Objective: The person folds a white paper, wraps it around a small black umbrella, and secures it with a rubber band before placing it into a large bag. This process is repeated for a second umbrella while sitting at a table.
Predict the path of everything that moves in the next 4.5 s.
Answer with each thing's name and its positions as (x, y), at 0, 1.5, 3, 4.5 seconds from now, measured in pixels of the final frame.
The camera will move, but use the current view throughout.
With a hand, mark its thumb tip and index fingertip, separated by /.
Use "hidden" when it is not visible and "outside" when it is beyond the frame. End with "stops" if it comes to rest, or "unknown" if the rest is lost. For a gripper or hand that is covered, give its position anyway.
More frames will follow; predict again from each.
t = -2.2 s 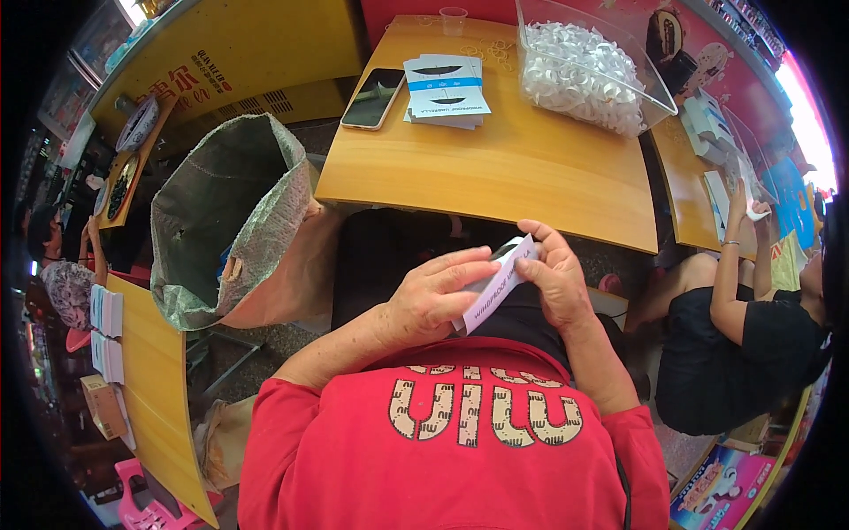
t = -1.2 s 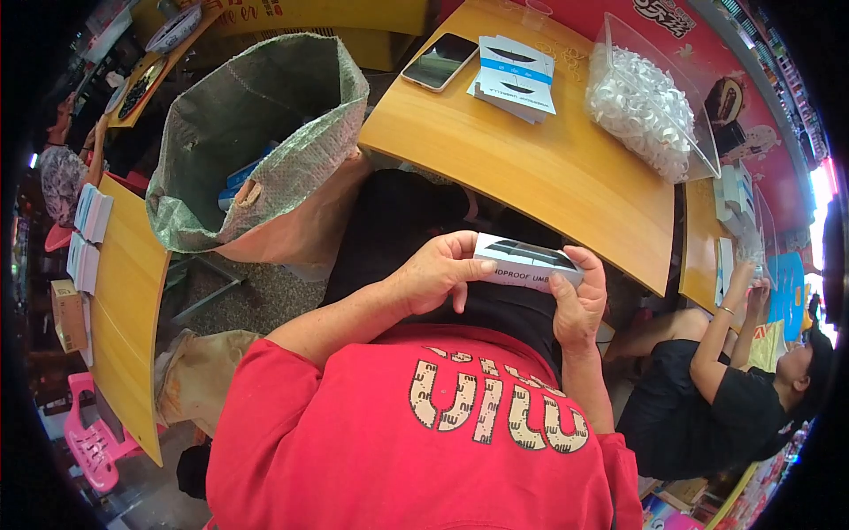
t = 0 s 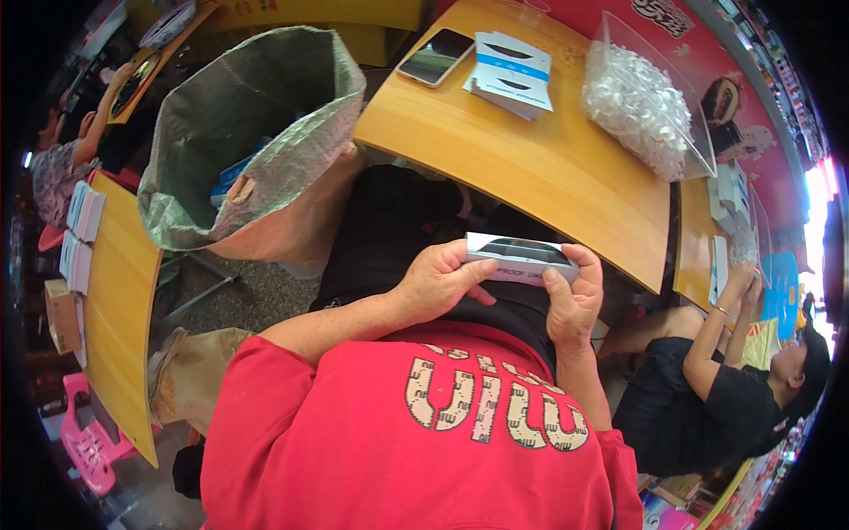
printed paper umbrella sleeve: (520, 260) (518, 260) (494, 271) (512, 195)
left hand: (494, 262)/(509, 252) (492, 261)/(505, 252) (462, 240)/(477, 235) (490, 183)/(498, 179)
right hand: (546, 273)/(564, 248) (545, 276)/(564, 249) (547, 318)/(547, 317) (567, 228)/(575, 187)

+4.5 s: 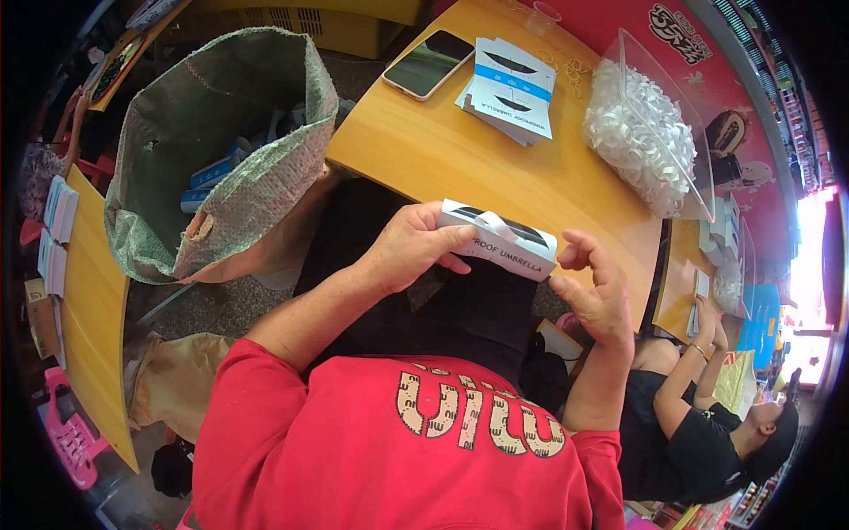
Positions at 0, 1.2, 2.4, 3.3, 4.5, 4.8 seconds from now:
printed paper umbrella sleeve: (497, 241) (516, 256) (501, 284) (517, 227) (668, 118) (668, 118)
white adhesive backing strip: (495, 224) (514, 260) hidden hidden hidden hidden
left hand: (474, 227)/(483, 220) (494, 273)/(503, 256) (489, 282)/(487, 279) (472, 206)/(486, 210) (432, 140)/(437, 135) (203, 64)/(211, 68)
right hand: (553, 282)/(567, 236) (559, 278)/(566, 250) (700, 160)/(703, 149) (567, 236)/(580, 211) (700, 161)/(707, 159) (649, 180)/(642, 172)

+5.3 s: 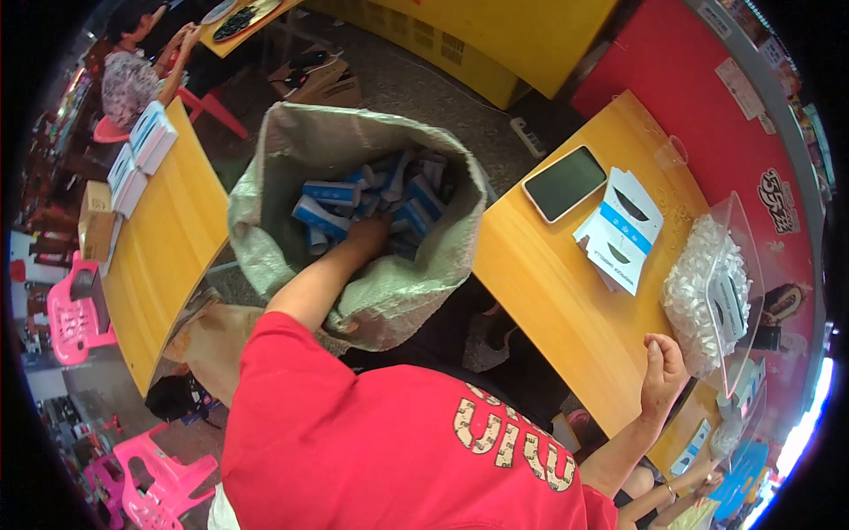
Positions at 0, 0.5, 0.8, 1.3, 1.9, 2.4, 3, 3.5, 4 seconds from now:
printed paper umbrella sleeve: (730, 301) (724, 303) (723, 296) (640, 327) hidden hidden hidden hidden hidden
printed paper umbrella sleeve: (625, 229) (625, 229) (625, 229) (625, 229) (625, 229) (618, 224) (619, 232) (613, 343) (603, 340)
left hand: (386, 247)/(384, 221) (398, 169)/(406, 155) (437, 211)/(443, 196) (618, 392)/(668, 297) (384, 203)/(340, 131) (578, 258)/(589, 236) (590, 248)/(583, 246) (580, 319)/(575, 328) (550, 335)/(548, 338)
right hand: (653, 343)/(649, 339) (737, 318)/(753, 315) (740, 318)/(747, 314) (691, 332)/(697, 317) (645, 362)/(643, 350) (635, 382)/(633, 372) (623, 379)/(620, 371) (592, 353)/(590, 342) (583, 345)/(583, 337)

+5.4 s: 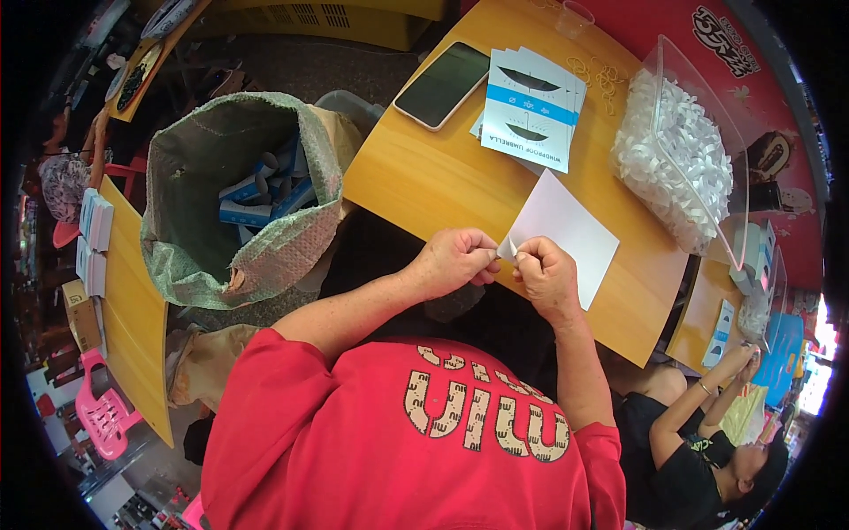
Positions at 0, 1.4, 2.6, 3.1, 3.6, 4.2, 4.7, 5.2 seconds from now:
printed paper umbrella sleeve: (562, 236) (546, 300) (535, 290) (535, 292) (536, 290) (535, 289) (528, 274) (526, 296)
left hand: (494, 253)/(497, 257) (503, 317)/(532, 311) (504, 287)/(517, 277) (511, 290)/(526, 283) (513, 289)/(526, 281) (513, 283)/(526, 278) (501, 261)/(512, 255) (490, 267)/(501, 264)
right hand: (522, 258)/(520, 260) (565, 301)/(587, 271) (554, 304)/(567, 285) (558, 304)/(571, 285) (557, 302)/(571, 284) (555, 303)/(570, 284) (584, 304)/(589, 283) (558, 346)/(558, 334)

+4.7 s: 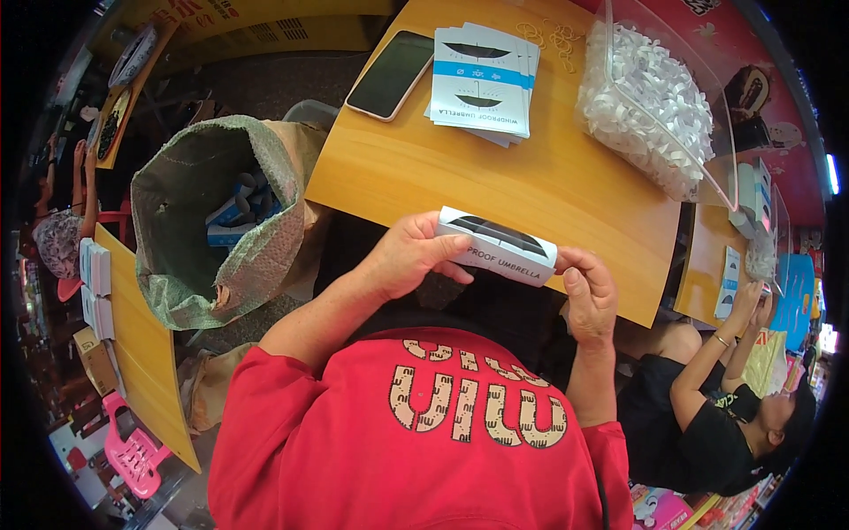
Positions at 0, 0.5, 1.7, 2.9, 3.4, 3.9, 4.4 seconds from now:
printed paper umbrella sleeve: (496, 245) (486, 266) (496, 230) (512, 241) (522, 245) (507, 189) (510, 195)
white adhesive backing strip: hidden hidden (497, 213) (525, 244) (576, 204) hidden hidden
left hand: (469, 236)/(482, 229) (456, 244)/(470, 240) (464, 216)/(478, 209) (489, 236)/(500, 228) (506, 255)/(510, 248) (472, 185)/(494, 183) (477, 195)/(496, 191)
right hand: (567, 268)/(569, 245) (542, 315)/(539, 302) (568, 258)/(580, 227) (555, 243)/(571, 225) (587, 229)/(591, 234) (607, 155)/(635, 118) (578, 194)/(589, 172)

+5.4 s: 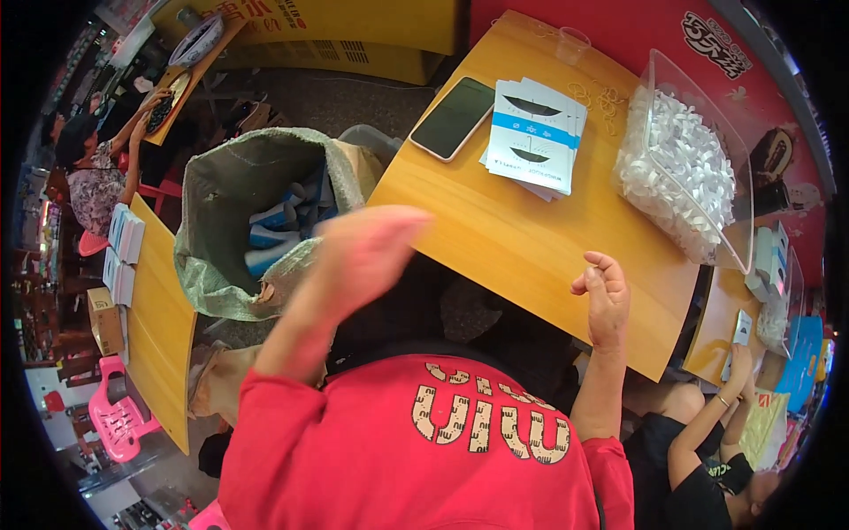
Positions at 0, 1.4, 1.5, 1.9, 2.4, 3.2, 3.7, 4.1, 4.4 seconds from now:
printed paper umbrella sleeve: (535, 132) (561, 278) (560, 286) (555, 282) (568, 289) (570, 283) (528, 336) (541, 313) (540, 317)
left hand: (412, 227)/(419, 218) (504, 261)/(502, 269) (497, 275)/(500, 280) (492, 286)/(499, 294) (506, 305)/(511, 299) (512, 293)/(519, 299) (509, 265)/(534, 278) (512, 323)/(546, 311) (509, 339)/(542, 329)
right hand: (592, 268)/(588, 256) (554, 302)/(550, 289) (549, 299)/(546, 289) (539, 307)/(539, 297) (524, 303)/(526, 299) (532, 308)/(541, 290) (560, 371)/(565, 368) (580, 325)/(586, 321) (572, 315)/(585, 291)

